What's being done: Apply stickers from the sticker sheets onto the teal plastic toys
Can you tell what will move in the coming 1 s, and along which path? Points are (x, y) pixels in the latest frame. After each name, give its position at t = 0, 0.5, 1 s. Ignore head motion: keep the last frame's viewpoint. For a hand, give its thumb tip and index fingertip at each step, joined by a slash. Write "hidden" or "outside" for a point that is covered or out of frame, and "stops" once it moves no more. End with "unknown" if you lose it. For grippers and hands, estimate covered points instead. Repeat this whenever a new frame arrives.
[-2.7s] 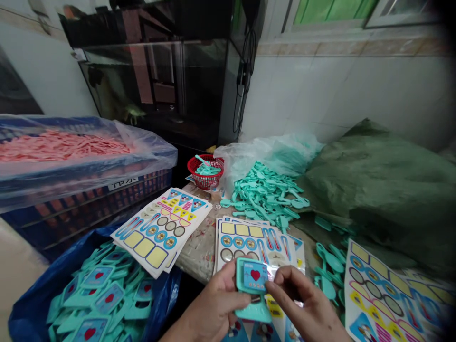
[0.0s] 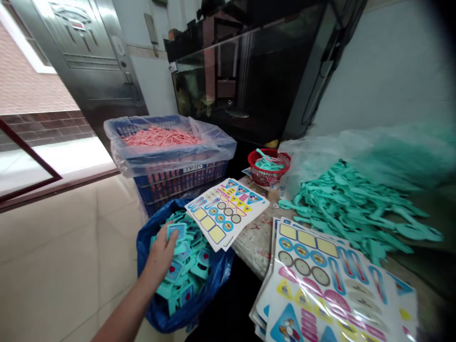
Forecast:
left hand: (181, 229)/(176, 222) (188, 236)/(179, 222) (251, 295)/(252, 278)

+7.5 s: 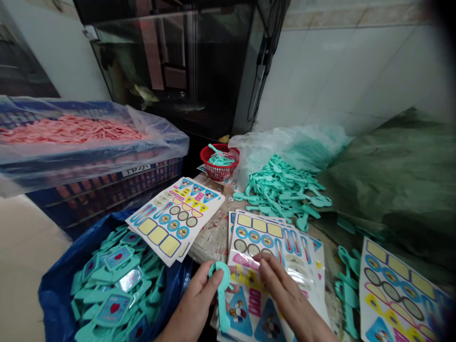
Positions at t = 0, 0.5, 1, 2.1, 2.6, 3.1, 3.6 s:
teal toy with rounded head: (222, 290) (231, 276) (234, 275) (242, 273) (253, 288) stops
pink semicircle sticker: (241, 259) (241, 259) (245, 262) (251, 261) (252, 274) stops
left hand: (225, 270)/(231, 268) (235, 257)/(240, 252) (239, 258)/(241, 252) (234, 255)/(239, 252) (249, 272)/(252, 260) (246, 273)/(254, 261) (245, 274)/(253, 260)
right hand: (257, 264)/(248, 264) (254, 252)/(252, 258) (253, 255)/(251, 260) (259, 258)/(265, 270) (260, 268)/(265, 280) (258, 270)/(264, 280) (257, 270)/(263, 281)

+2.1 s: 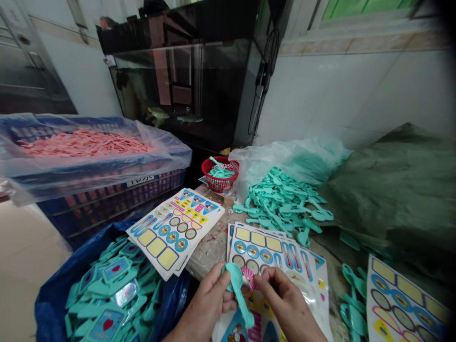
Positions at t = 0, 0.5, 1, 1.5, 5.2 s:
teal toy with rounded head: (239, 290) (249, 306) (249, 308) (250, 309) (84, 289)
pink semicircle sticker: (248, 277) (248, 291) (244, 291) (245, 291) (89, 281)
left hand: (231, 270)/(237, 268) (245, 289)/(249, 276) (242, 290)/(250, 277) (241, 291)/(249, 276) (86, 267)/(98, 267)
right hand: (256, 274)/(263, 288) (256, 285)/(262, 298) (254, 286)/(261, 299) (253, 287)/(261, 300) unknown

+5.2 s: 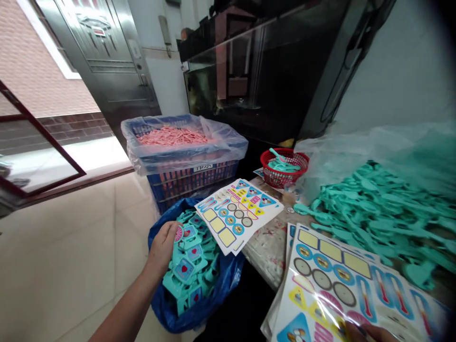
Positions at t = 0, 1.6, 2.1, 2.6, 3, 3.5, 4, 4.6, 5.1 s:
teal toy with rounded head: hidden hidden hidden (316, 281) (292, 292) (303, 301) (303, 301) (304, 302) (326, 310)

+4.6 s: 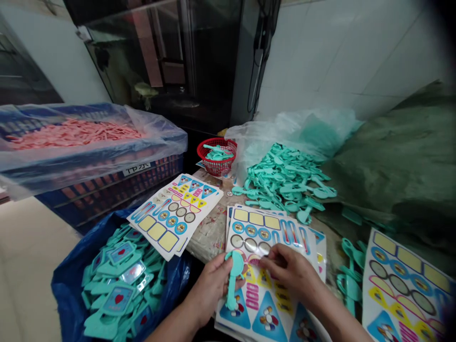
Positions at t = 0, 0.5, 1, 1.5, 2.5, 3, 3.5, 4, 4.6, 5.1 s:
teal toy with rounded head: (234, 275) (244, 276) (245, 278) (245, 279) (208, 229) stops
teal toy with rounded head: hidden hidden hidden hidden hidden (280, 240) (246, 289) (230, 275) (238, 276) (242, 273)
pink semicircle sticker: (256, 262) (248, 264) (243, 265) (244, 266) (212, 221) stops
left hand: (233, 258)/(240, 255) (241, 267)/(243, 251) (240, 270)/(245, 255) (243, 273)/(247, 259) (213, 241)/(214, 230) (236, 270)/(237, 245) (249, 287)/(247, 262) (240, 259)/(241, 261) (243, 260)/(247, 259) (247, 256)/(251, 255)
right hand: (262, 258)/(272, 265) (254, 263)/(261, 278) (251, 265)/(260, 275) (250, 266)/(258, 276) (296, 212)/(304, 220) (282, 242)/(277, 252) (288, 276)/(276, 275) (286, 260)/(287, 266) (285, 259)/(287, 264) (281, 255)/(284, 262)

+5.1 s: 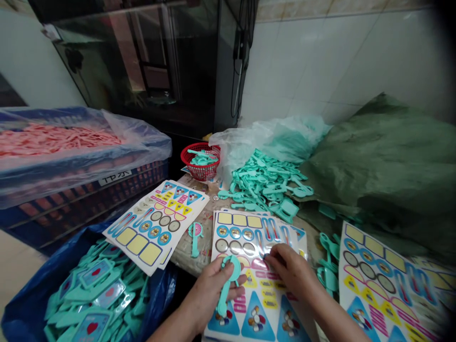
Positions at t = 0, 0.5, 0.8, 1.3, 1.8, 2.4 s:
pink semicircle sticker: (259, 264) (257, 265) (269, 263) (232, 268) (230, 270) (229, 270)
left hand: (233, 261)/(237, 260) (230, 260)/(235, 259) (230, 260)/(236, 258) (226, 272)/(228, 252) (222, 277)/(225, 253) unknown
right hand: (266, 256)/(269, 262) (261, 259)/(270, 262) (266, 258)/(275, 269) (241, 263)/(247, 275) (238, 263)/(245, 276) (236, 265)/(244, 275)

